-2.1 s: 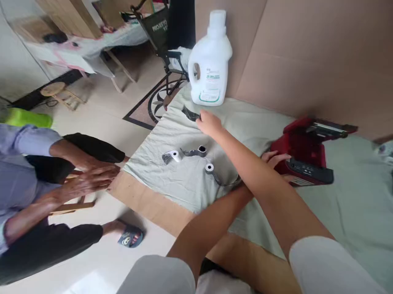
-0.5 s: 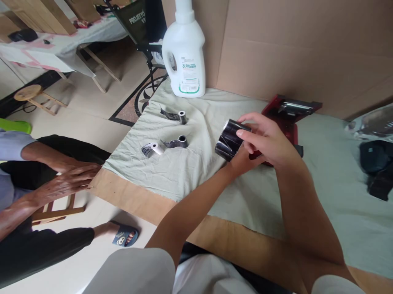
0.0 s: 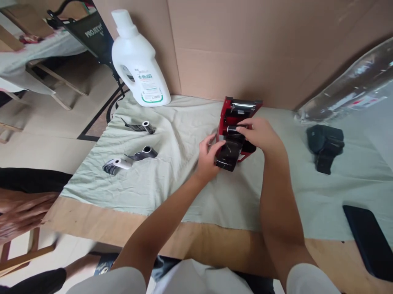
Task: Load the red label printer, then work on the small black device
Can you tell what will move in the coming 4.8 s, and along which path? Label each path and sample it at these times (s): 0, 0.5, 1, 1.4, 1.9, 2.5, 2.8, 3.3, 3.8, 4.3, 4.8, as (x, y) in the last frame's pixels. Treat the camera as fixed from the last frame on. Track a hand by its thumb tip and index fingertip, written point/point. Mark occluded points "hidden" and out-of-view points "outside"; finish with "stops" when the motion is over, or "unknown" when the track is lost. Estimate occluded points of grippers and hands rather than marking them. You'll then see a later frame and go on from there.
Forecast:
wide black label roll: (234, 134) (233, 133) (235, 139) (234, 145) (236, 148) hidden hidden hidden hidden hidden hidden
left hand: (225, 155)/(224, 141) (222, 156)/(231, 149) (220, 158)/(231, 150) (223, 156)/(235, 152) (223, 158)/(235, 155) (228, 155)/(231, 139) (224, 154)/(223, 133) (221, 154)/(224, 135) (222, 155)/(224, 134) (223, 156)/(219, 135) (223, 153)/(220, 133)
right hand: (238, 128)/(233, 129) (240, 126)/(234, 125) (236, 133)/(227, 129) (260, 116)/(255, 115) (258, 123)/(253, 122) (252, 136)/(255, 118) (250, 137)/(249, 119) (255, 133)/(249, 121) (253, 137)/(252, 124) (250, 137)/(257, 122) (252, 137)/(257, 127)

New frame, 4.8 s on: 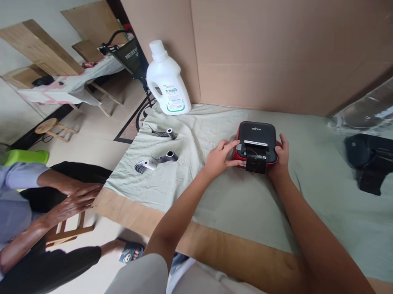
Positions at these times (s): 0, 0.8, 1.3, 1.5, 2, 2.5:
red label printer: (256, 145) (256, 145) (255, 145) (255, 145) (248, 141) (174, 117)
black label roll with long tail: (170, 134) (157, 140) (160, 173) stops
left hand: (242, 161)/(239, 141) (158, 135)/(155, 129) (158, 176)/(163, 166) (183, 165)/(181, 149) (235, 139)/(233, 127) (167, 114)/(169, 111)
right hand: (274, 146)/(280, 135) (276, 145)/(273, 139) (275, 145)/(273, 139) (274, 144)/(273, 138) (243, 162)/(257, 136) (179, 128)/(184, 108)

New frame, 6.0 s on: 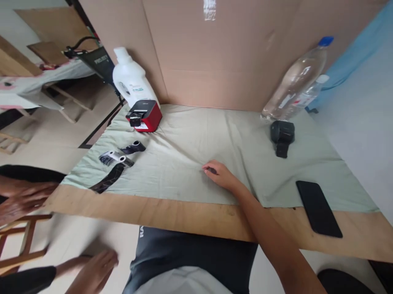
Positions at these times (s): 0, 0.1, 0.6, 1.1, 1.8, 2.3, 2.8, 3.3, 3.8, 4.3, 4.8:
small black label printer: (282, 134) (282, 134) (280, 132) (245, 130) (200, 141) stops
right hand: (205, 169)/(201, 170) (213, 163)/(209, 162) (269, 132)/(290, 125) (238, 137)/(256, 128) (197, 146)/(211, 136) stops

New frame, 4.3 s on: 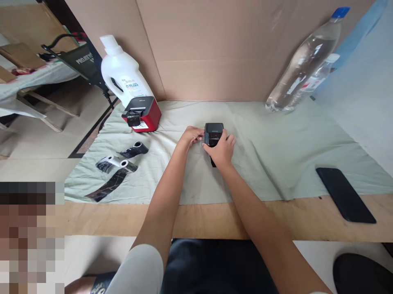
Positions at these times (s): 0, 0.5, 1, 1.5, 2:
left hand: (204, 135)/(203, 135) (205, 135)/(203, 135) (206, 135)/(204, 134) (203, 132)/(206, 127) (207, 125)/(207, 117)

